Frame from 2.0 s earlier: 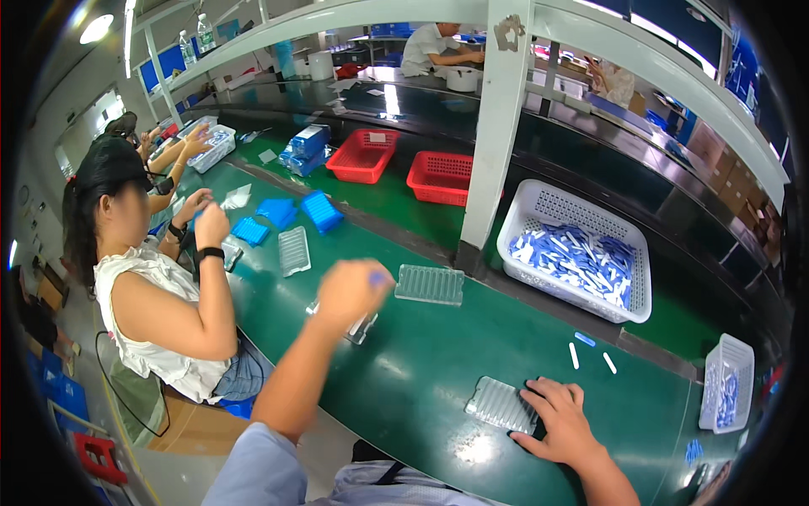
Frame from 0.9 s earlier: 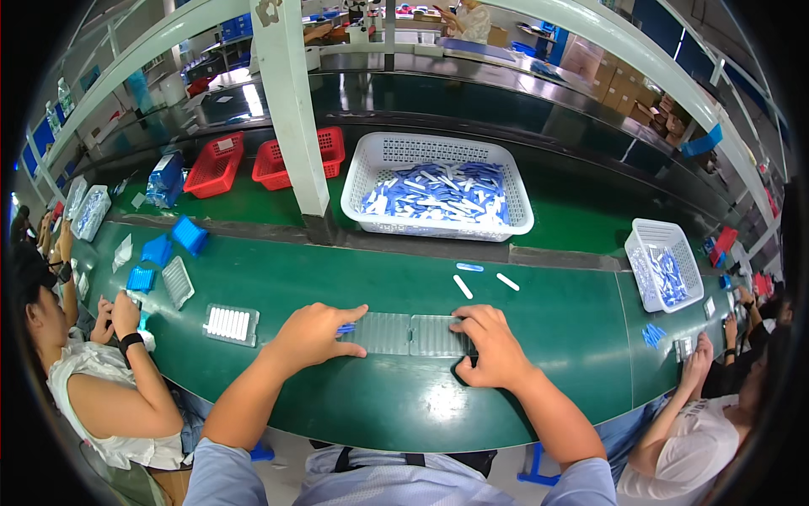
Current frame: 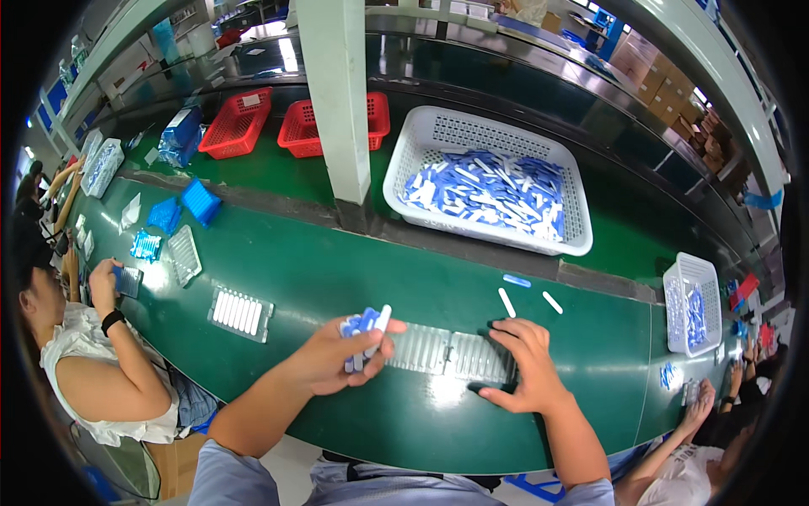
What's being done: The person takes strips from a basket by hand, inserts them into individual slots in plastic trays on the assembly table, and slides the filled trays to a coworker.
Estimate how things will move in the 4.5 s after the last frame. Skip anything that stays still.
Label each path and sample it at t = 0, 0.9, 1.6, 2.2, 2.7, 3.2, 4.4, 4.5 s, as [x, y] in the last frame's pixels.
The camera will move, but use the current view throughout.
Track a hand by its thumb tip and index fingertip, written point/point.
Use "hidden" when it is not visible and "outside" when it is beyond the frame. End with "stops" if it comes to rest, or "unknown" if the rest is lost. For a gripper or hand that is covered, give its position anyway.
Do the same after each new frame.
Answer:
bunch of blue and white strips: [363, 333] [368, 357] [340, 366] [326, 358] [328, 369] stops
blue and white strip: hidden [405, 361] [388, 347] [375, 336] stops
blue and white strip: hidden hidden [370, 362] [378, 350] [384, 340] stops
blue and white strip: hidden hidden hidden hidden [397, 322] [396, 344] stops
left hand: [379, 331]/[400, 327] [390, 363]/[389, 381] [359, 367]/[371, 371] [343, 356]/[354, 355] [347, 369]/[359, 362] [351, 367]/[362, 361] [350, 378]/[366, 366] [348, 381]/[366, 363]
right hand: [483, 391]/[495, 339] [410, 362]/[406, 350] [385, 350]/[378, 342] [392, 372]/[387, 350] [406, 324]/[402, 322] [390, 345]/[390, 309] [415, 339]/[422, 336] [411, 361]/[415, 352]

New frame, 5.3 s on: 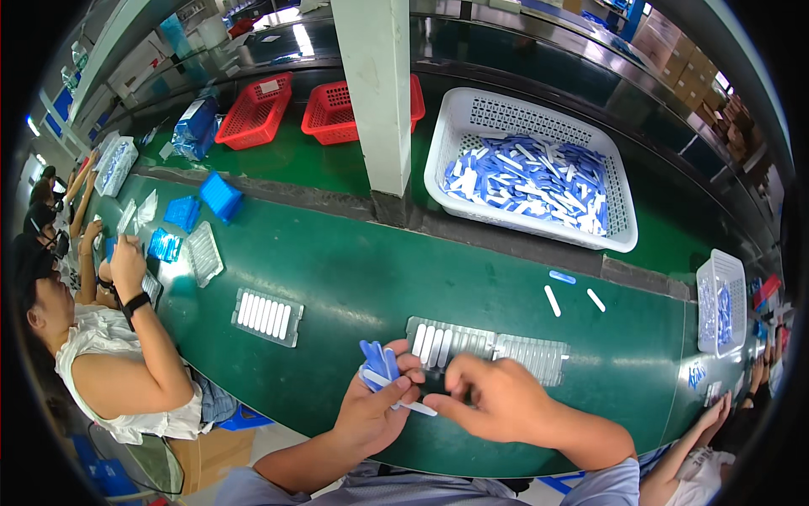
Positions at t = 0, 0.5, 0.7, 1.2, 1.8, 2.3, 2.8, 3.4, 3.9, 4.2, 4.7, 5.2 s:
bunch of blue and white strips: [379, 366] [372, 362] [345, 355] [375, 380] [383, 380] [386, 380] [401, 399] [401, 386] [394, 381] [379, 366] [407, 374] [384, 359]
blue and white strip: [420, 407] [409, 396] [448, 377] [467, 347] [459, 352] stops
left hand: [411, 385]/[411, 346] [396, 371]/[377, 341] [375, 361]/[358, 335] [386, 378]/[405, 371] [399, 389]/[416, 371] [396, 381]/[418, 371] [420, 402]/[438, 389] [417, 396]/[434, 374] [406, 390]/[421, 377] [388, 377]/[403, 354] [419, 389]/[437, 364] [393, 373]/[404, 367]
right hand: [434, 403]/[461, 388] [429, 401]/[425, 387] [461, 373]/[458, 365] [486, 355]/[477, 346] [469, 354]/[469, 344] [461, 349]/[467, 310] [465, 382]/[464, 366] [490, 371]/[490, 366] [503, 345]/[498, 353] [470, 374]/[480, 369] [460, 390]/[467, 367] [510, 352]/[502, 336]

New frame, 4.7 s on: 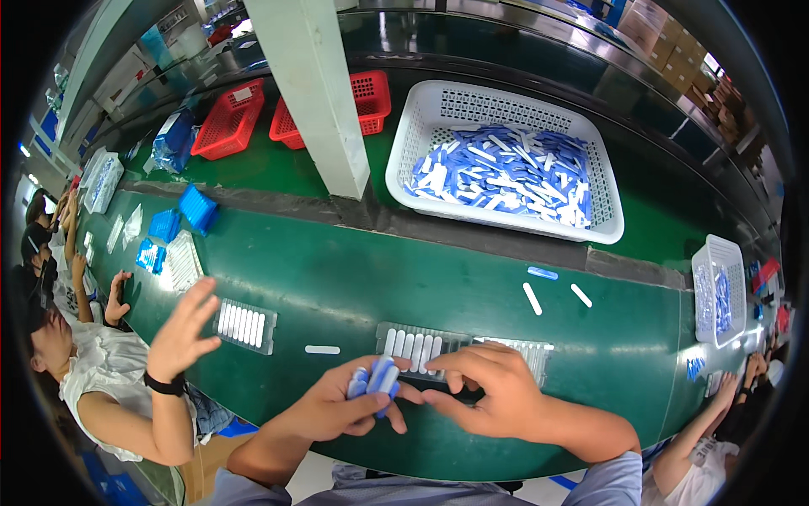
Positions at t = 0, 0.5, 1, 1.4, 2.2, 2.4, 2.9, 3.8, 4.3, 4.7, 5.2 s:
bunch of blue and white strips: [375, 381] [351, 367] [288, 352] [327, 383] [296, 357] [297, 365] [313, 376] [392, 377] [412, 391] [417, 386] [426, 408]
blue and white strip: [322, 349] [322, 349] [322, 349] [322, 349] [321, 351] [323, 356] [345, 374] hidden hidden hidden hidden
blue and white strip: hidden hidden hidden [335, 382] [453, 334] [455, 330] [449, 357] stops
blue and white strip: hidden hidden hidden hidden hidden hidden hidden [467, 334] [507, 324] [475, 361] [483, 359]
left hand: [388, 396]/[407, 369] [362, 380]/[372, 374] [306, 348]/[300, 368] [334, 398]/[354, 404] [321, 360]/[314, 346] [315, 365]/[311, 355] [338, 378]/[335, 372] [415, 370]/[420, 359] [417, 385]/[428, 369] [432, 408]/[455, 391] [446, 413]/[468, 408]
right hand: [428, 398]/[433, 373] [477, 358]/[468, 341] [484, 344]/[479, 333] [450, 358]/[449, 342] [479, 325]/[468, 337] [482, 325]/[470, 332] [453, 359]/[451, 331] [467, 359]/[451, 352] [519, 351]/[517, 343] [476, 396]/[483, 371] [467, 407]/[467, 378]

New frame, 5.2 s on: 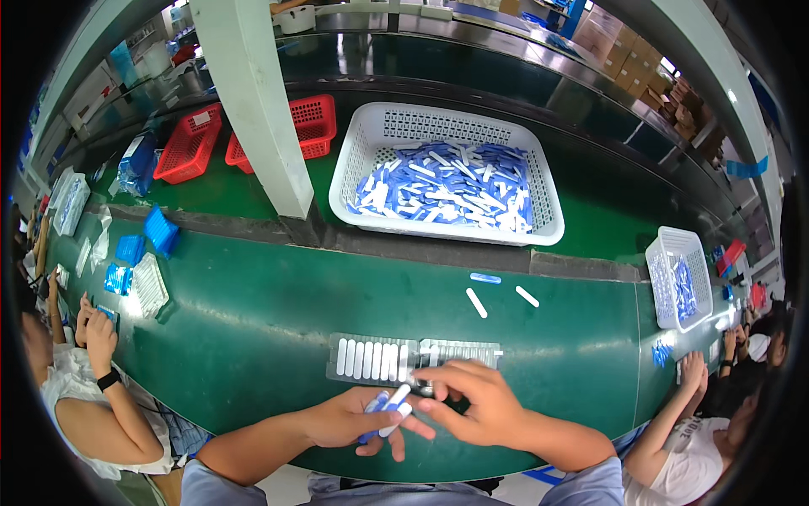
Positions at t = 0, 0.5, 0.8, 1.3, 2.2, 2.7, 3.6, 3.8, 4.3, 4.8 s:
bunch of blue and white strips: [386, 412] [376, 411] [376, 404] [373, 404] [375, 402] [378, 405] [381, 417] [409, 407] [426, 368] [406, 345]
blue and white strip: hidden [410, 411] [410, 424] [423, 405] [441, 378] [442, 364] stops
left hand: [404, 415]/[427, 411] [395, 411]/[422, 411] [400, 413]/[417, 417] [401, 406]/[415, 404] [400, 404]/[415, 397] [402, 407]/[419, 399] [404, 413]/[412, 406] [423, 404]/[428, 390] [439, 377]/[438, 369] [436, 368]/[451, 346]
right hand: [423, 407]/[419, 380] [437, 424]/[420, 415] [438, 425]/[418, 413] [439, 414]/[440, 395] [443, 398]/[446, 379] [471, 371]/[472, 362] [472, 362]/[475, 353] [462, 358]/[466, 336] [464, 357]/[469, 335] [473, 376]/[468, 369]

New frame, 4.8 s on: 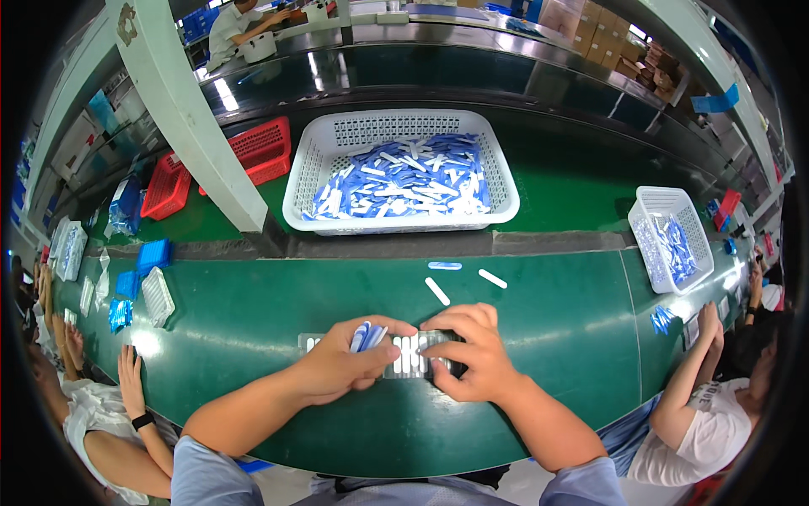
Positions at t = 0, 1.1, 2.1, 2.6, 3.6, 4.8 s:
bunch of blue and white strips: [368, 338] [383, 381] [384, 404] [380, 398] [372, 377] [364, 400]
blue and white strip: hidden hidden hidden hidden [399, 377] [444, 345]
left hand: [399, 359]/[416, 336] [400, 385]/[414, 400] [402, 416]/[392, 434] [401, 402]/[394, 405] [385, 383]/[404, 380] [376, 406]/[393, 393]
right hand: [443, 365]/[435, 358] [417, 391]/[426, 379] [414, 405]/[411, 395] [408, 404]/[406, 394] [420, 376]/[406, 368] [451, 345]/[450, 333]

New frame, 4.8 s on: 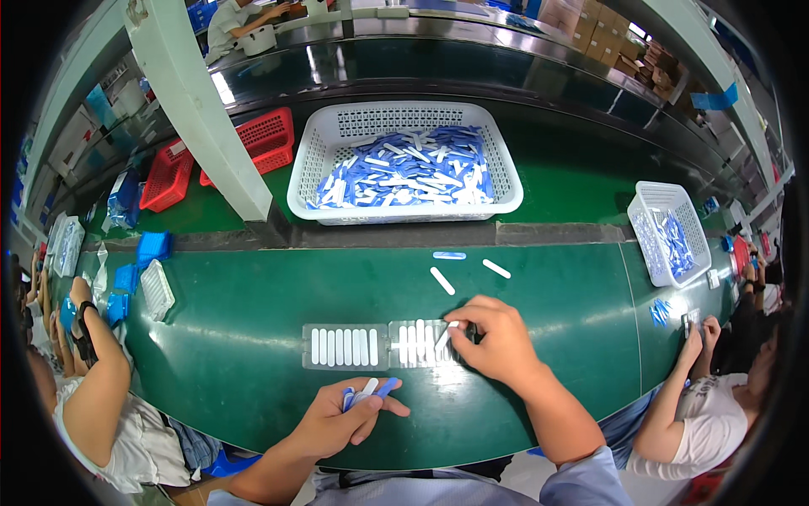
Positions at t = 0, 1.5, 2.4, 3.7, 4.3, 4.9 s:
bunch of blue and white strips: [367, 392] [380, 394] [371, 367] [362, 379] [356, 375] [386, 387]
blue and white strip: hidden [458, 320] [444, 341] [457, 338] [456, 336] [447, 340]
blue and white strip: hidden hidden hidden hidden [380, 370] [441, 346]
left hand: [379, 398]/[395, 385] [391, 399]/[406, 373] [389, 376]/[402, 365] [384, 377]/[397, 372] [372, 374]/[392, 371] [414, 387]/[427, 380]
right hand: [453, 336]/[451, 324] [480, 311]/[473, 314] [455, 346]/[450, 332] [467, 361]/[464, 351] [476, 354]/[458, 350] [463, 347]/[466, 342]

